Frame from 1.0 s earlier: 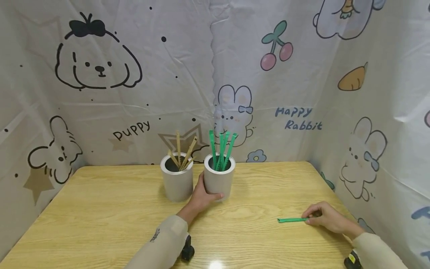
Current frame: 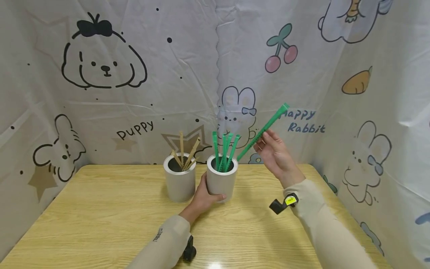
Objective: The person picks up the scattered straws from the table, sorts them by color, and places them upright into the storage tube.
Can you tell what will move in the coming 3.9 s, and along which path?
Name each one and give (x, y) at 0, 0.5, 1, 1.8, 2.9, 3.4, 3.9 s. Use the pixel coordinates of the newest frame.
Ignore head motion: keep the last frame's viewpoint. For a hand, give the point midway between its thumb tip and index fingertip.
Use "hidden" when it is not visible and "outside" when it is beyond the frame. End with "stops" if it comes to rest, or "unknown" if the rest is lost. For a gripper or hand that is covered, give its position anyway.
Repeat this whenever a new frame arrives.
green wrapped straw: (263, 132) (235, 149) (233, 156) stops
right hand: (260, 132) (234, 151) (238, 158) (246, 165) (244, 180) (243, 180) (247, 183)

